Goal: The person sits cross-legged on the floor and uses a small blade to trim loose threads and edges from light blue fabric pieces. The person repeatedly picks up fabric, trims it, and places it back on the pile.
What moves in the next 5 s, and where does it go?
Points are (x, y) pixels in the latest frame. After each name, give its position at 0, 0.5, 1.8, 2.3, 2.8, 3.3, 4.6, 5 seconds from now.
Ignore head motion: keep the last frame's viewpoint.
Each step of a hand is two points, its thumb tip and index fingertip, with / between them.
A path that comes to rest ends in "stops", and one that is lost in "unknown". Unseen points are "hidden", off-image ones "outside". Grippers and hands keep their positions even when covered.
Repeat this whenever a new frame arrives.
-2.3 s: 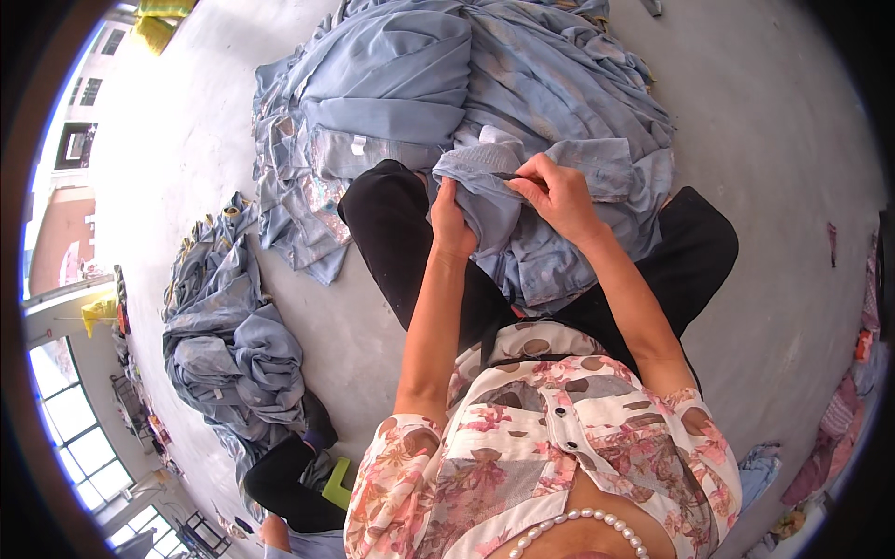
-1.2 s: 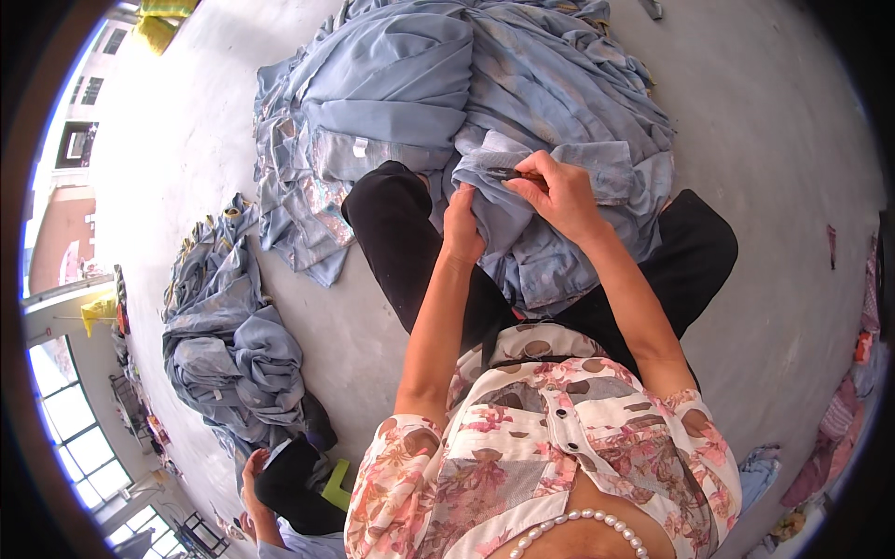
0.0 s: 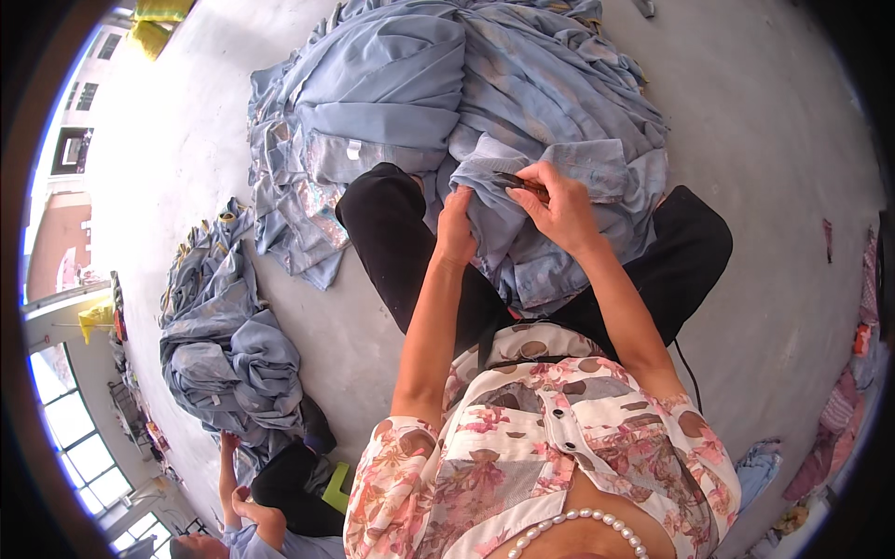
small dark thread snips: (520, 183) (533, 173) (648, 201) (571, 196) (516, 201) (519, 199) (510, 199) (544, 193)
light blue garment: (495, 196) (509, 201) (522, 183) (489, 188) (463, 187) (463, 183) (460, 177) (483, 182)
left hand: (461, 182)/(481, 172) (500, 193)/(508, 197) (408, 177)/(432, 162) (407, 175)/(440, 156) (411, 181)/(443, 156) (412, 184)/(444, 156) (409, 185)/(444, 156) (440, 181)/(464, 171)
right hand: (517, 188)/(527, 176) (521, 171)/(533, 168) (638, 205)/(640, 201) (562, 200)/(575, 183) (509, 209)/(521, 196) (509, 205)/(519, 190) (507, 201)/(513, 195) (529, 195)/(537, 186)

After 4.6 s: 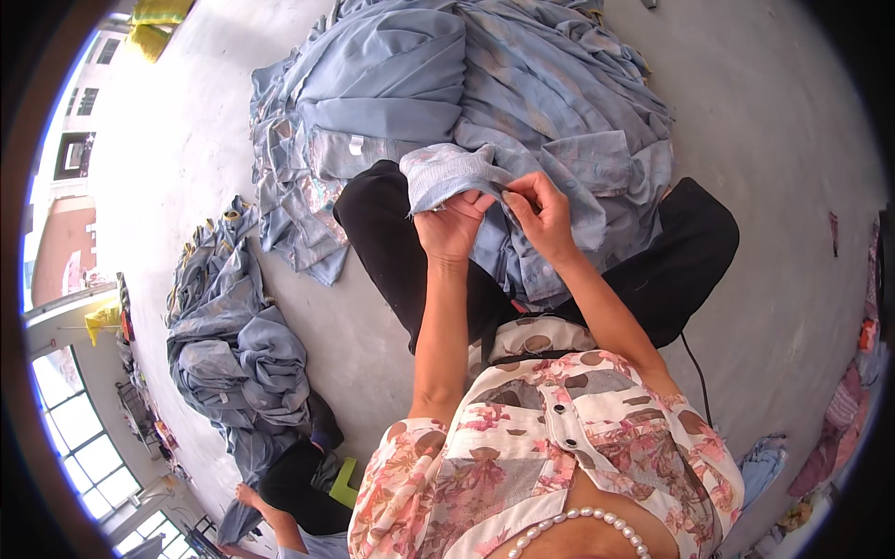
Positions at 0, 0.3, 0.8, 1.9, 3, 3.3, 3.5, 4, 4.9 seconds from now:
small dark thread snips: (512, 193) (546, 186) (512, 190) (615, 166) hidden hidden hidden hidden (566, 163)
light blue garment: (461, 170) (485, 176) (474, 180) (521, 171) (350, 80) (395, 91) stops
light blue garment: hidden hidden hidden hidden (597, 177) (580, 191) (583, 197) (547, 173) (537, 210)
left hand: (411, 180)/(445, 150) (442, 176)/(465, 165) (476, 197)/(491, 184) (455, 184)/(448, 176) (288, 219)/(297, 220) (290, 181)/(283, 179) (330, 176)/(324, 166) (580, 263)/(541, 202) (526, 190)/(531, 191)
right hand: (509, 194)/(515, 189) (531, 188)/(539, 179) (503, 203)/(519, 188) (593, 166)/(597, 162) (635, 186)/(638, 188) (583, 210)/(594, 200) (600, 206)/(598, 212) (558, 207)/(562, 199) (536, 176)/(535, 158)

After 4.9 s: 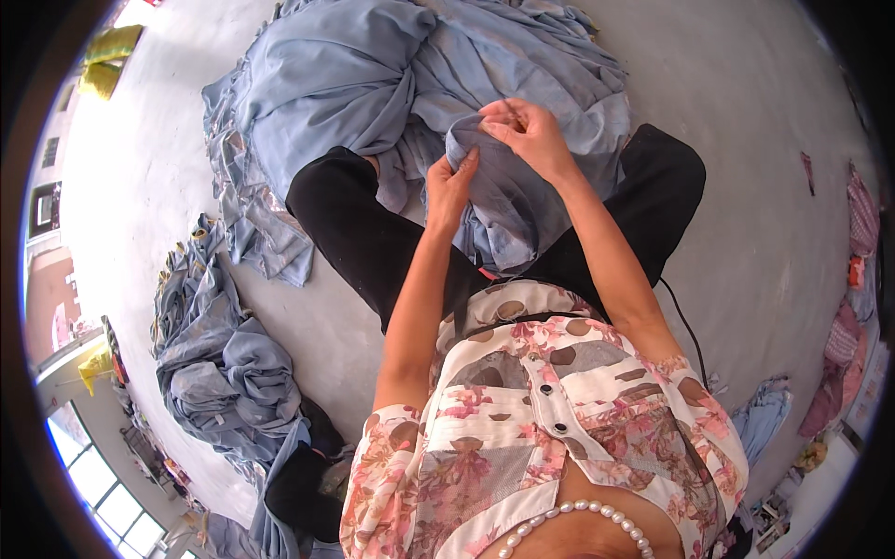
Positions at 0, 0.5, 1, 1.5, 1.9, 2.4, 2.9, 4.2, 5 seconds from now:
small dark thread snips: (512, 116) (473, 104) (679, 37) (519, 201) (515, 226) (529, 231) (497, 214) (498, 196) (510, 192)
light blue garment: (489, 168) (498, 168) (522, 90) (393, 153) (389, 176) (409, 168) (415, 162) (406, 165) (406, 165)
left hand: (477, 150)/(483, 152) (507, 173)/(440, 126) (379, 132)/(375, 108) (247, 220)/(235, 210) (457, 267)/(469, 250) (431, 227)/(455, 215) (385, 225)/(405, 203) (404, 214)/(423, 195) (413, 214)/(430, 198)
right hand: (483, 133)/(480, 116) (462, 109)/(469, 99) (651, 30)/(652, 40) (521, 192)/(516, 183) (517, 222)/(512, 215) (517, 233)/(510, 221) (479, 224)/(493, 210) (489, 210)/(503, 190) (497, 202)/(508, 184)

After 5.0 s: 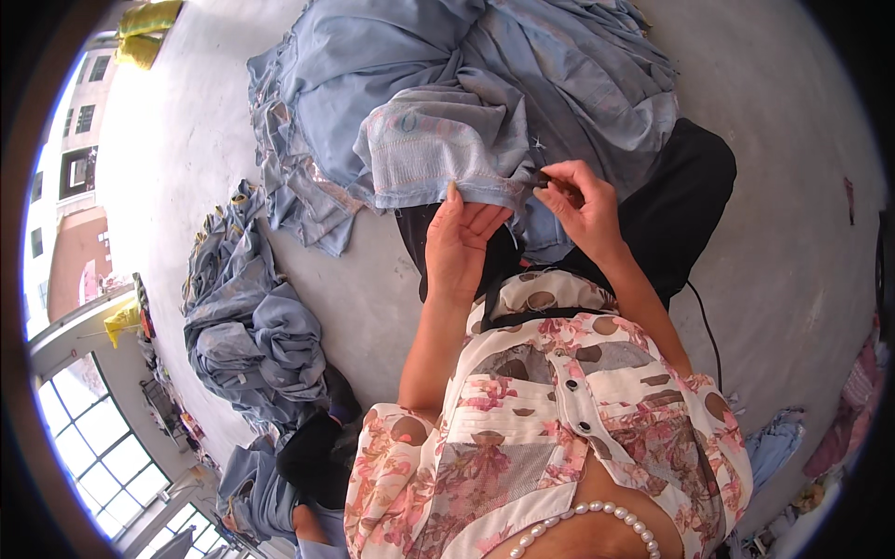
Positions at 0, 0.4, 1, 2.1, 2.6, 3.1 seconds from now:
small dark thread snips: (550, 183) (520, 192) (519, 192) (549, 187) (541, 202) (503, 182)
light blue garment: (447, 147) (446, 146) (439, 148) (435, 151) (431, 151) (419, 154)
left hand: (451, 196)/(469, 181) (466, 192)/(495, 195) (475, 213)/(506, 201) (480, 208)/(499, 201) (463, 209)/(478, 191) (430, 201)/(449, 187)
right hand: (536, 191)/(548, 174) (514, 202)/(532, 183) (512, 203)/(527, 186) (525, 186)/(536, 173) (537, 203)/(535, 190) (503, 195)/(509, 173)

